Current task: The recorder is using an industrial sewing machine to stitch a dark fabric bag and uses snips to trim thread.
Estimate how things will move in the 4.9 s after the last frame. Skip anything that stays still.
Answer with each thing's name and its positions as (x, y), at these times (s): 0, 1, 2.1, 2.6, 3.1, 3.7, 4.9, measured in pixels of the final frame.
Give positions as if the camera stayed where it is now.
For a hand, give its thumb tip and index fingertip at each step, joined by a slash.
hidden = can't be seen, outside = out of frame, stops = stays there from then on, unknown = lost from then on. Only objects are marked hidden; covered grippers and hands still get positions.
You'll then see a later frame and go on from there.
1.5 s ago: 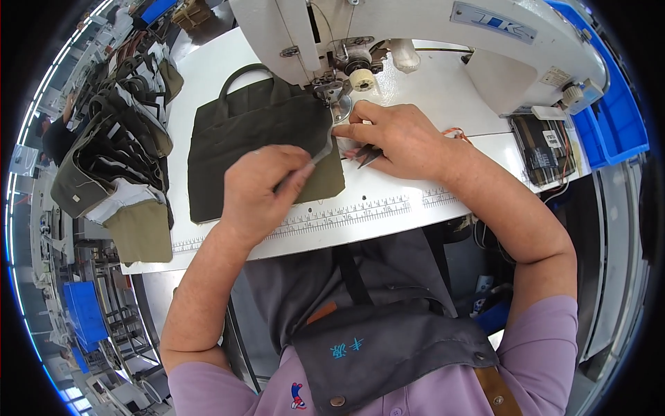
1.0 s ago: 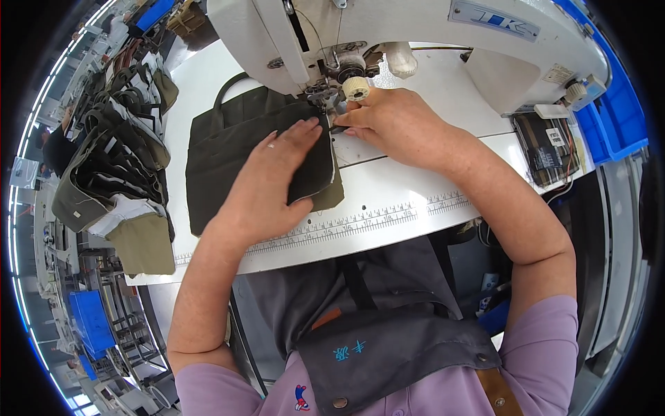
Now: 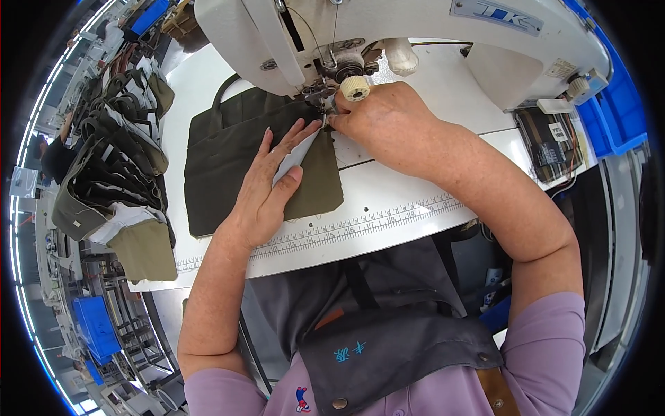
dark olive fabric tote bag: (260, 161) (262, 161) (259, 161) (258, 148) (257, 149) (258, 149) (253, 144)
metal thread snips: (335, 116) (349, 115) (363, 157) (366, 142) (382, 179) (386, 173) (368, 190)
left hand: (306, 166)/(316, 125) (312, 204)/(323, 138) (325, 209)/(328, 141) (327, 181)/(322, 119) (317, 181)/(327, 165) (329, 187)/(335, 172) (314, 190)/(328, 176)
right hand: (361, 126)/(346, 118) (356, 131)/(335, 120) (365, 150)/(343, 133) (370, 142)/(348, 119) (374, 179)/(360, 172) (375, 180)/(362, 174) (357, 175)/(352, 169)

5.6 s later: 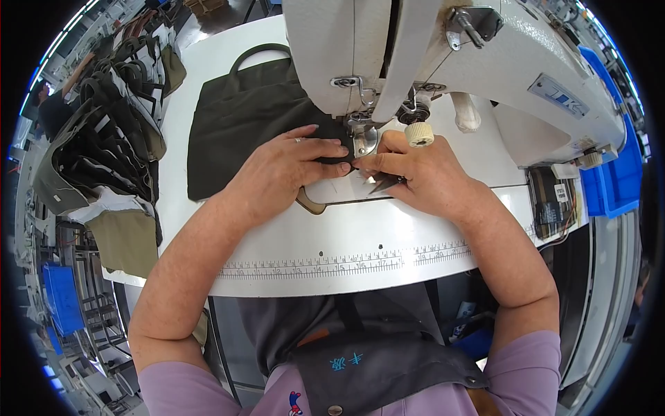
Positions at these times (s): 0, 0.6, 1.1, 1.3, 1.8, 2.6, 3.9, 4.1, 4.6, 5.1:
dark olive fabric tote bag: (265, 130) (264, 113) (260, 210) (260, 210) (271, 215) (277, 223) (286, 227) (285, 230) (283, 225) (280, 218)
metal thread snips: (384, 182) (383, 169) (382, 172) (381, 172) (383, 164) (426, 262) (391, 307) (385, 328) (374, 335) (381, 331)
left hand: (306, 174)/(345, 166) (299, 140)/(342, 133) (326, 182)/(344, 146) (326, 187)/(347, 150) (340, 182)/(351, 143) (362, 227)/(351, 156) (332, 302)/(344, 287) (331, 300)/(342, 287) (273, 291)/(303, 261) (343, 254)/(358, 219)
right hand: (380, 186)/(364, 168) (376, 175)/(359, 143) (379, 174)/(361, 144) (379, 174)/(361, 145) (383, 169)/(367, 142) (404, 260)/(403, 252) (363, 310)/(370, 305) (379, 301)/(372, 290) (369, 300)/(363, 297) (374, 297)/(369, 292)

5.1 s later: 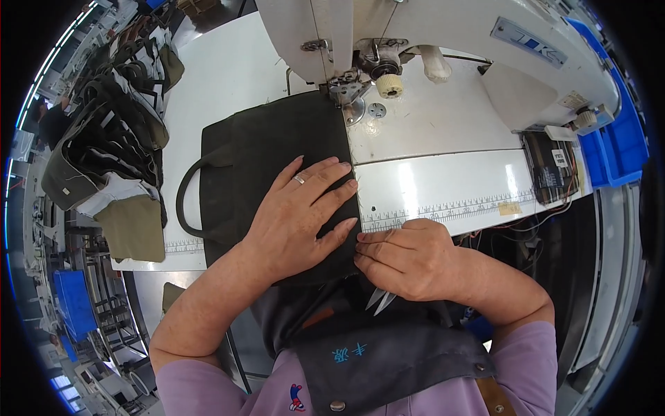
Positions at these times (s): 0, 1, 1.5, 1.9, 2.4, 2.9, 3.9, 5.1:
dark olive fabric tote bag: (279, 187) (271, 107) (274, 106) (272, 101) (268, 86) (254, 108) (247, 116) (277, 190)
metal thread snips: (382, 298) (366, 159) (371, 148) (381, 154) (377, 144) stops
left hand: (342, 221)/(353, 185) (328, 112)/(326, 98) (302, 151)/(331, 132) (296, 153)/(339, 140) (291, 119)/(334, 108) (300, 134)/(337, 112) (305, 139)/(330, 104) (335, 164)/(333, 117)
right hand: (374, 263)/(368, 257) (360, 153)/(355, 144) (356, 147)/(353, 136) (370, 153)/(355, 138) (376, 151)/(354, 116) (378, 151)/(352, 117) (375, 149)/(353, 116) (373, 146)/(354, 118)

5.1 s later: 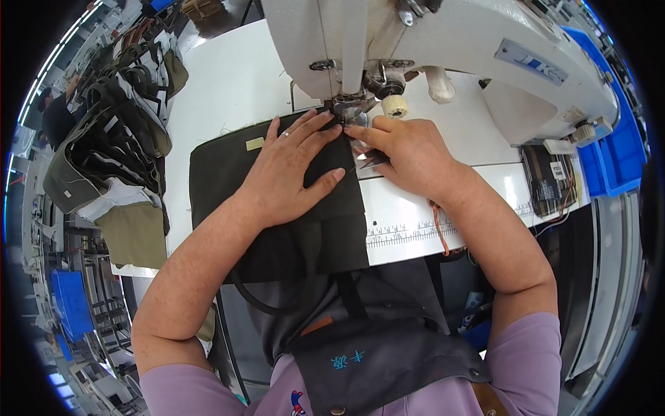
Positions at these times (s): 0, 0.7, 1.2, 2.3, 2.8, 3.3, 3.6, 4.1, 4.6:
dark olive fabric tote bag: (279, 203) (278, 185) (278, 184) (271, 158) (271, 144) stops
metal thread snips: (374, 158) (366, 155) (355, 167) (374, 171) (382, 175) (370, 180) stops
left hand: (336, 177)/(334, 131) (317, 209)/(334, 180) (311, 207)/(334, 172) (333, 168)/(335, 130) (326, 146)/(327, 119) (324, 165)/(335, 140) (322, 146)/(332, 129) (319, 156)/(332, 145) (329, 161)/(335, 141)
right hand: (373, 160)/(355, 132) (374, 156)/(369, 150) (370, 171)/(369, 166) (376, 172)/(358, 141) (372, 170)/(358, 151) (369, 175)/(356, 159) (367, 174)/(357, 157) (366, 170)/(364, 154) (362, 171)/(358, 148)

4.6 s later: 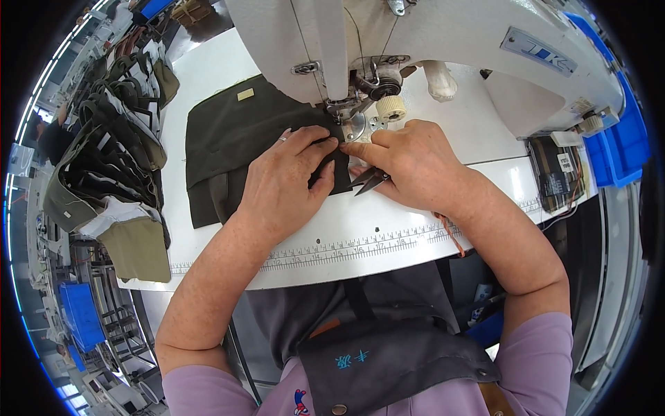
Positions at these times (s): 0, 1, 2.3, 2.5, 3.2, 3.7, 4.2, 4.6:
dark olive fabric tote bag: (265, 148) (260, 123) (224, 284) (143, 291) (182, 318) (205, 316) stops
dark olive fabric tote bag: (102, 219) (102, 219) (102, 219) (102, 219) (102, 219) (102, 219) (100, 221) (88, 174)
metal thread snips: (370, 180) (374, 165) (414, 116) (424, 103) (423, 94) (427, 103) (407, 142) (396, 159)
left hand: (326, 165)/(331, 143) (320, 130)/(321, 115) (125, 353)/(121, 332) (93, 377)/(98, 361) (172, 355)/(168, 354) (178, 340)/(173, 343) (71, 179)/(57, 177) (63, 145)/(66, 140)
right hand: (361, 174)/(356, 150) (370, 160)/(357, 130) (395, 118)/(395, 112) (403, 107)/(399, 102) (407, 95)/(402, 91) (410, 103)/(403, 98) (408, 149)/(385, 131) (400, 162)/(378, 148)

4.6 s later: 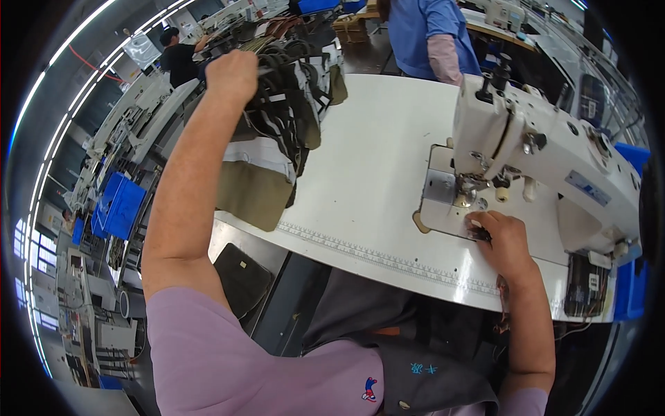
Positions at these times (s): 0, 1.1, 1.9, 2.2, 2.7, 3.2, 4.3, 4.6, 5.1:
dark olive fabric tote bag: (244, 109) (372, 239) (379, 238) (380, 238) (385, 231) stops
metal thread snips: (481, 233) (475, 222) (454, 233) (450, 234) (454, 224) (455, 225) (457, 225) (455, 225) (463, 223)
left hand: (239, 72)/(241, 70) (429, 237)/(436, 211) (435, 244)/(435, 228) (434, 233)/(432, 225) (438, 223)/(437, 216) (436, 223)/(434, 216) (438, 222)/(434, 216) (437, 222)/(441, 215) (432, 237)/(446, 218)
right hand: (482, 237)/(473, 220) (471, 226)/(472, 210) (459, 242)/(458, 230) (460, 242)/(460, 232) (461, 232)/(466, 228) (467, 235)/(470, 232) (461, 231)/(466, 226) (463, 233)/(467, 227) (463, 228)/(468, 217)

